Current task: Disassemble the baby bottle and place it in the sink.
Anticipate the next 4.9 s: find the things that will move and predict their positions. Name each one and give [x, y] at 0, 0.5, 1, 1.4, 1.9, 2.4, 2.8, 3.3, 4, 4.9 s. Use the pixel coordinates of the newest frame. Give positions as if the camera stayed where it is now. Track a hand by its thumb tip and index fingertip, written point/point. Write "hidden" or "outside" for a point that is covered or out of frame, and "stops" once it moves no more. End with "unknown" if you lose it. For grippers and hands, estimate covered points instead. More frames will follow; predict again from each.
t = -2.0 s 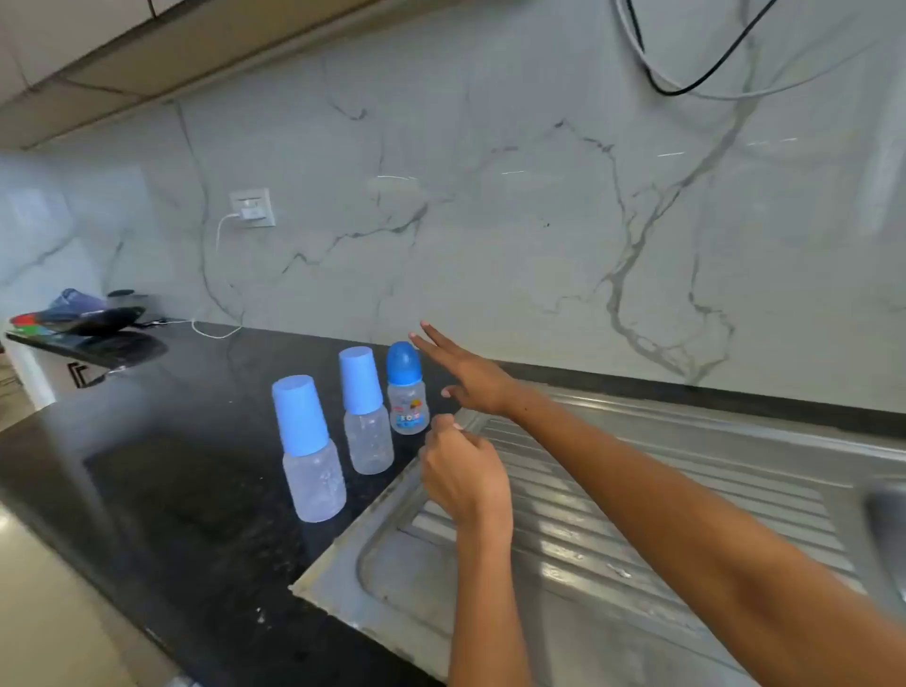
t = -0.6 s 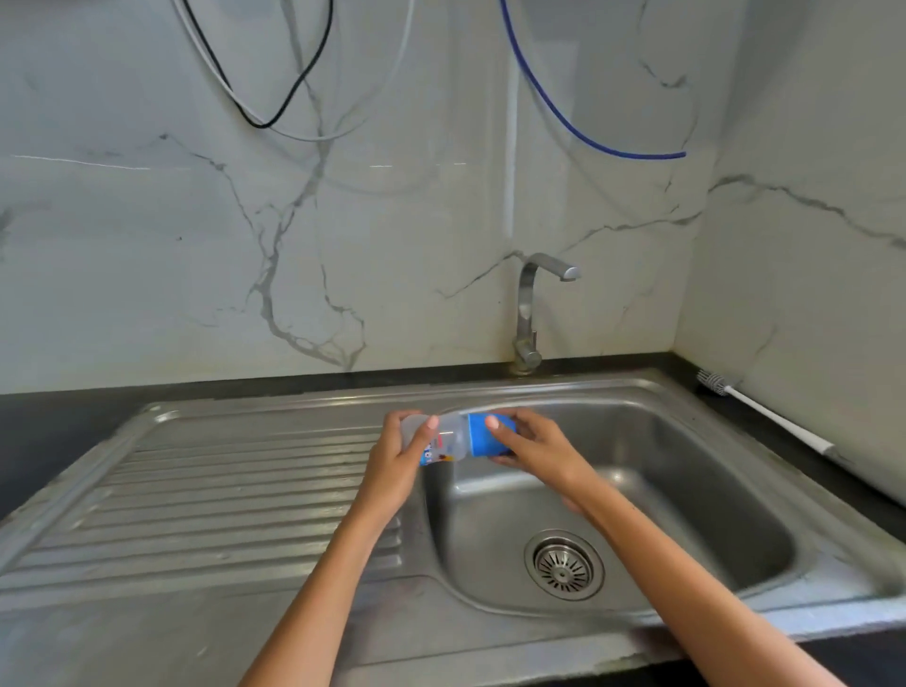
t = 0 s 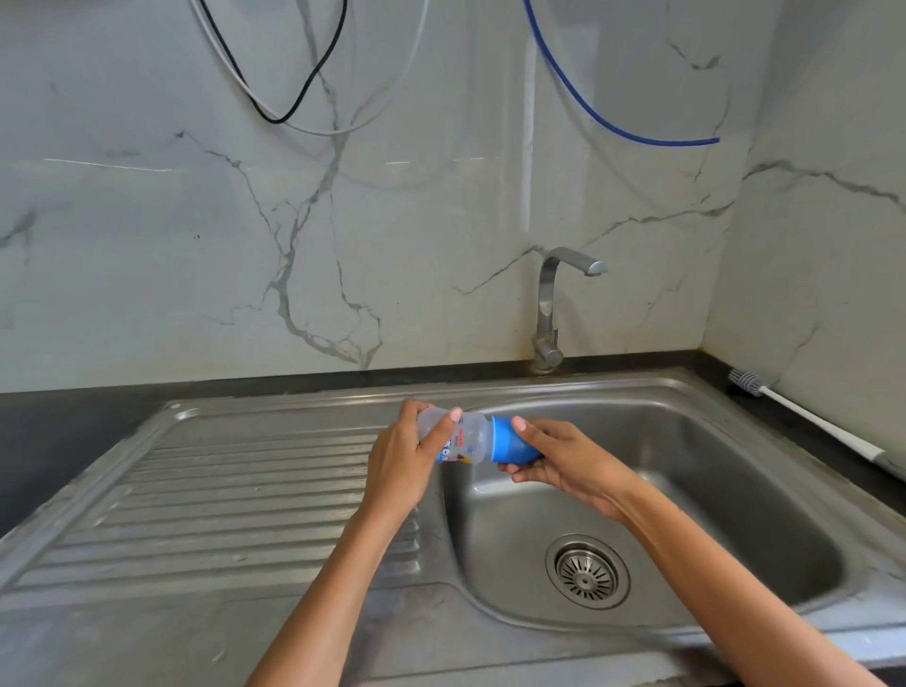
small printed clear baby bottle: [456, 436] [475, 446] [487, 448] [452, 425] [479, 447] [521, 452] [536, 421] [536, 413] [535, 400] [551, 416]
dark blue domed bottle cap: [521, 441] [528, 437] [531, 435] [602, 407] [550, 541] [599, 565] stops
bright blue bottle screw ring: [498, 439] [504, 440] [504, 439] [474, 417] [496, 434] [530, 434] [561, 424] [562, 421] [551, 392] [595, 402]
clear silicone bottle nipple: hidden hidden hidden [495, 405] [516, 424] [546, 426] [579, 420] [581, 413] [575, 385] [619, 403]
left hand: [458, 411]/[437, 415] [507, 470]/[475, 411] [520, 463]/[486, 432] [493, 436]/[457, 414] [494, 486]/[470, 417] [525, 465]/[505, 420] [512, 423]/[492, 399] [508, 409]/[493, 404] [484, 397]/[495, 402] [489, 399]/[506, 420]
right hand: [510, 421]/[491, 436] [516, 429]/[507, 427] [518, 437]/[506, 426] [589, 425]/[596, 393] [536, 539]/[567, 536] [520, 433]/[514, 435] [551, 404]/[545, 422] [553, 399]/[545, 414] [559, 394]/[541, 390] [589, 421]/[595, 389]

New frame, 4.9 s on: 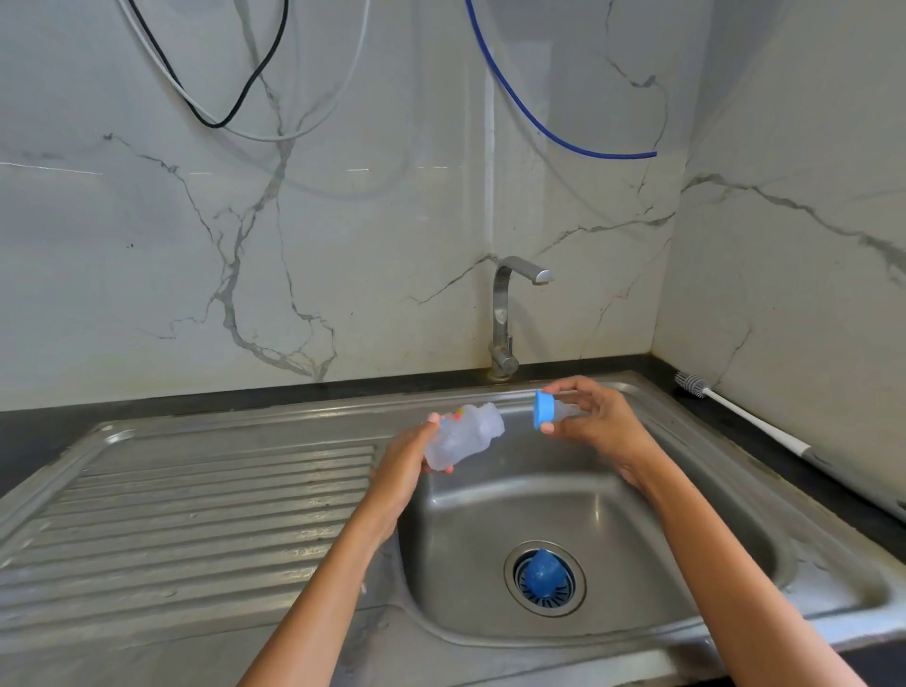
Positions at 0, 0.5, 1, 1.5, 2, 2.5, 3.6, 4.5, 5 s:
small printed clear baby bottle: [462, 436] [499, 517] [512, 549] stops
bright blue bottle screw ring: [544, 411] [560, 444] [534, 457] [482, 455] [479, 447] [472, 433] [468, 440] [483, 428] [623, 553]
clear silicone bottle nipple: [566, 411] [580, 439] [554, 453] [508, 457] [497, 444] [487, 432] hidden [470, 448] [483, 460]
left hand: [438, 410]/[458, 432] [476, 541]/[454, 511] [463, 440]/[451, 458] [506, 462]/[489, 435] [485, 451]/[481, 433] [475, 436]/[477, 421] [468, 439]/[473, 432] [465, 428]/[479, 436] [483, 448]/[480, 455]
right hand: [538, 430]/[544, 397] [556, 456]/[564, 427] [532, 468]/[537, 440] [487, 480]/[492, 451] [501, 444]/[497, 430] [493, 433]/[492, 423] [485, 439]/[476, 432] [479, 447]/[485, 423] [610, 555]/[621, 519]

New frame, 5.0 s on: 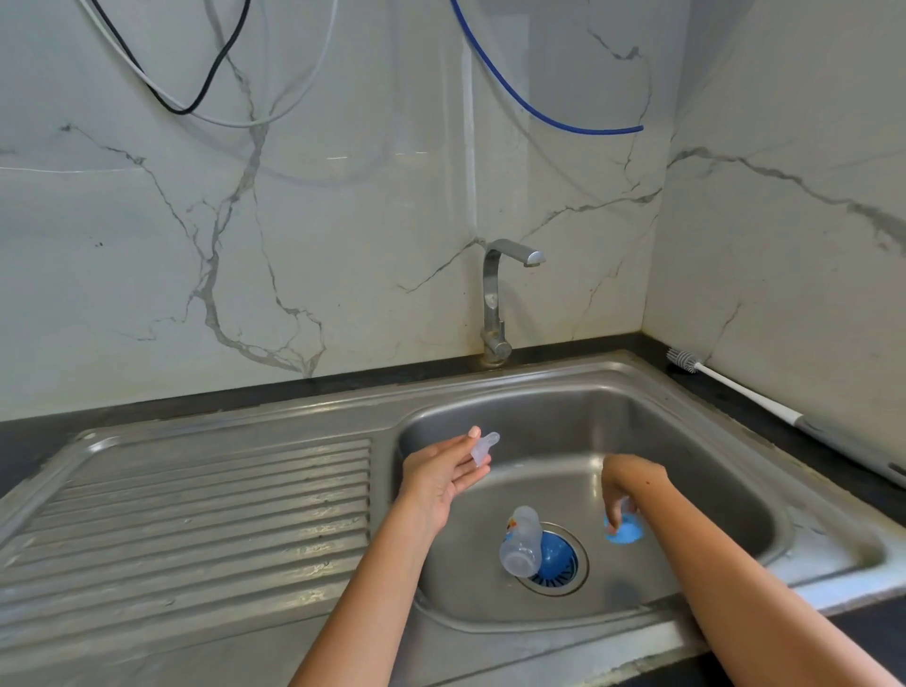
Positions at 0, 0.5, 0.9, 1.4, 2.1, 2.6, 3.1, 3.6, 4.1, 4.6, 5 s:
bright blue bottle screw ring: [624, 530] [628, 566] stops
clear silicone bottle nipple: [483, 448] [501, 461] [599, 481] [605, 538] stops
medium plain clear baby bottle: hidden hidden hidden hidden outside outside outside [362, 424] [463, 419] [467, 430] [476, 428]
light blue flat-topped bottle cap: hidden hidden hidden hidden outside outside outside [423, 390] [541, 394] [542, 428] [551, 419]
pale blue bottle screw ring: hidden hidden hidden hidden outside outside outside [398, 405] [508, 405] [514, 428] [521, 422]
left hand: [482, 435]/[479, 442] [487, 431]/[486, 443] [473, 432]/[485, 449] [473, 439]/[480, 447] outside/[29, 497] outside outside [319, 449]/[328, 451] [460, 414]/[437, 395] [456, 412]/[447, 397] [493, 467]/[467, 399]
right hand: [612, 533]/[620, 497] [498, 454]/[492, 442] [587, 460]/[603, 464] [557, 431]/[568, 439] [181, 438]/[182, 458] outside outside [407, 412]/[421, 382] [527, 399]/[538, 379] [534, 395]/[529, 422] [538, 401]/[537, 410]

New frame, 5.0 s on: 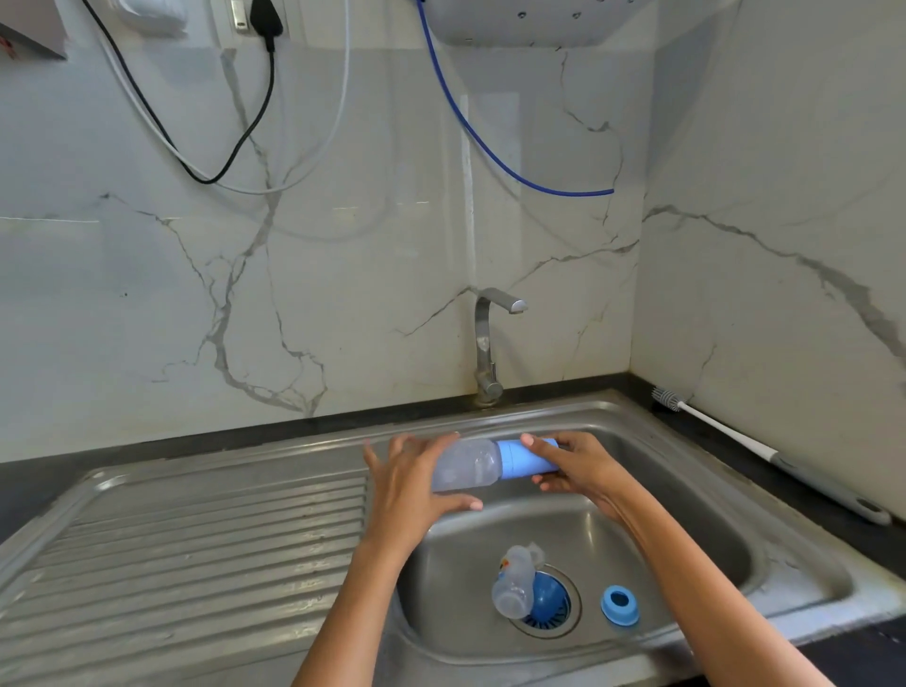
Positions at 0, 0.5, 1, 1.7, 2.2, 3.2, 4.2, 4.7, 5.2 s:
medium plain clear baby bottle: [466, 465] [468, 468] [461, 477] [476, 476] [482, 465] [485, 464] [482, 456] [477, 452] [474, 460]
light blue flat-topped bottle cap: [534, 455] [540, 447] [601, 533] [561, 571] stops
pale blue bottle screw ring: [508, 459] [508, 454] [496, 464] [514, 458] [520, 445] [521, 444] [514, 427] [510, 418] [514, 432]
clear silicone bottle nipple: hidden hidden [512, 457] [531, 451] [536, 435] hidden [529, 413] [526, 401] [532, 418]
left hand: [481, 502]/[456, 436] [489, 495]/[459, 449] [480, 480]/[444, 473] [494, 478]/[464, 468] [486, 466]/[470, 453] [495, 471]/[476, 470] [489, 460]/[484, 456] [475, 445]/[485, 447] [480, 455]/[476, 455]
right hand: [522, 438]/[523, 447] [539, 443]/[534, 431] [590, 522]/[607, 517] [501, 451]/[502, 464] [514, 441]/[510, 448] [511, 421]/[495, 435] [510, 423]/[505, 436] [513, 411]/[499, 417] [514, 422]/[506, 427]

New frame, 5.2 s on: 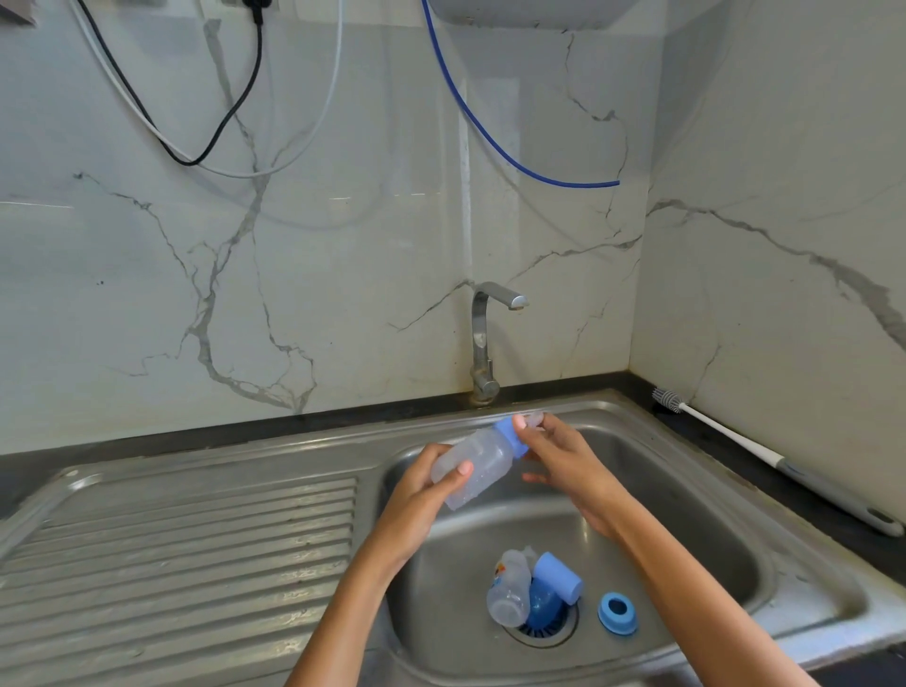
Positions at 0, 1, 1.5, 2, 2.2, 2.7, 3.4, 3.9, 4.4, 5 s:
medium plain clear baby bottle: [471, 466] [460, 478] [453, 547] [466, 603] stops
pale blue bottle screw ring: [512, 435] [536, 451] [548, 480] [526, 483] [509, 483] [465, 471] [458, 473] [456, 490] [454, 474] [474, 464]
clear silicone bottle nipple: [532, 421] [558, 447] hidden hidden hidden [488, 473] [475, 466] [473, 464] [471, 463] [463, 476]
left hand: [477, 460]/[473, 459] [468, 475]/[452, 478] [461, 561]/[432, 527] [480, 474]/[470, 484] [499, 497]/[482, 453] [479, 488]/[466, 452] [473, 475]/[465, 455] [470, 487]/[461, 469] [458, 468]/[463, 465] [459, 471]/[469, 469]
right hand: [514, 426]/[505, 430] [528, 451]/[527, 436] [525, 477]/[547, 462] [512, 460]/[531, 466] [499, 465]/[504, 466] [493, 478]/[485, 457] [475, 471]/[478, 463] [471, 490]/[466, 488] [466, 482]/[477, 450] [476, 469]/[490, 448]

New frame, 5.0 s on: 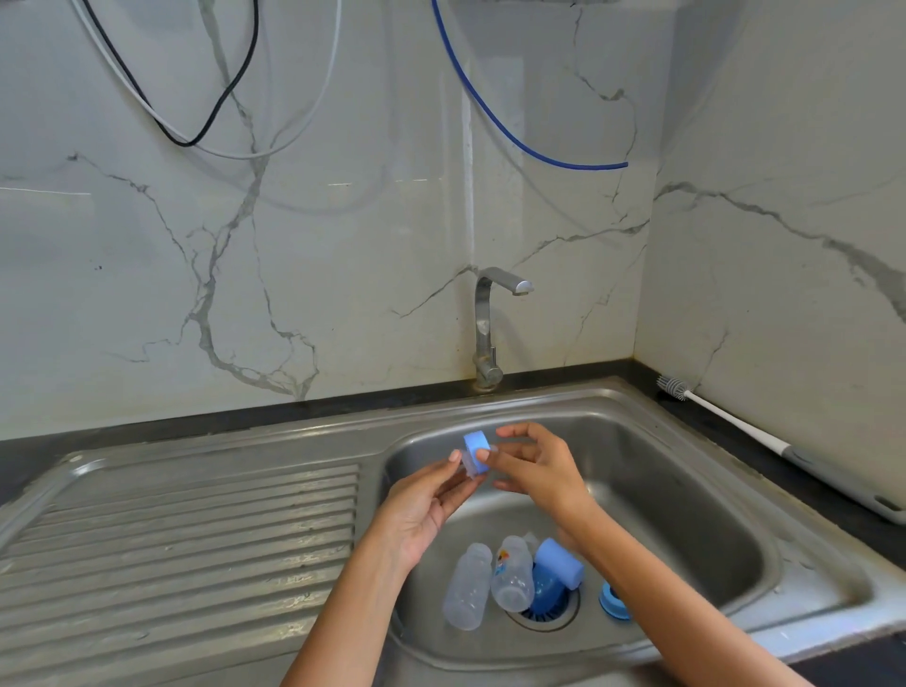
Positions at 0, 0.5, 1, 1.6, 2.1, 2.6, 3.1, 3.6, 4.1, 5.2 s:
pale blue bottle screw ring: [477, 450] [616, 515] [575, 552] stops
clear silicone bottle nipple: [466, 462] [484, 472] [493, 486] [603, 510] [502, 511] stops
large baby bottle with light blue cap: hidden hidden hidden hidden hidden outside outside outside outside [483, 441]
left hand: [462, 458]/[472, 456] [473, 473]/[476, 478] [480, 483]/[485, 486] [488, 483]/[493, 497] [480, 471]/[486, 484] [244, 444]/[254, 477] outside outside outside [455, 446]/[442, 429]
right hand: [479, 456]/[493, 435] [624, 527]/[624, 505] [504, 476]/[498, 471] [609, 506]/[610, 505] [566, 449]/[571, 454] [378, 430]/[365, 443] outside outside outside [534, 416]/[520, 436]

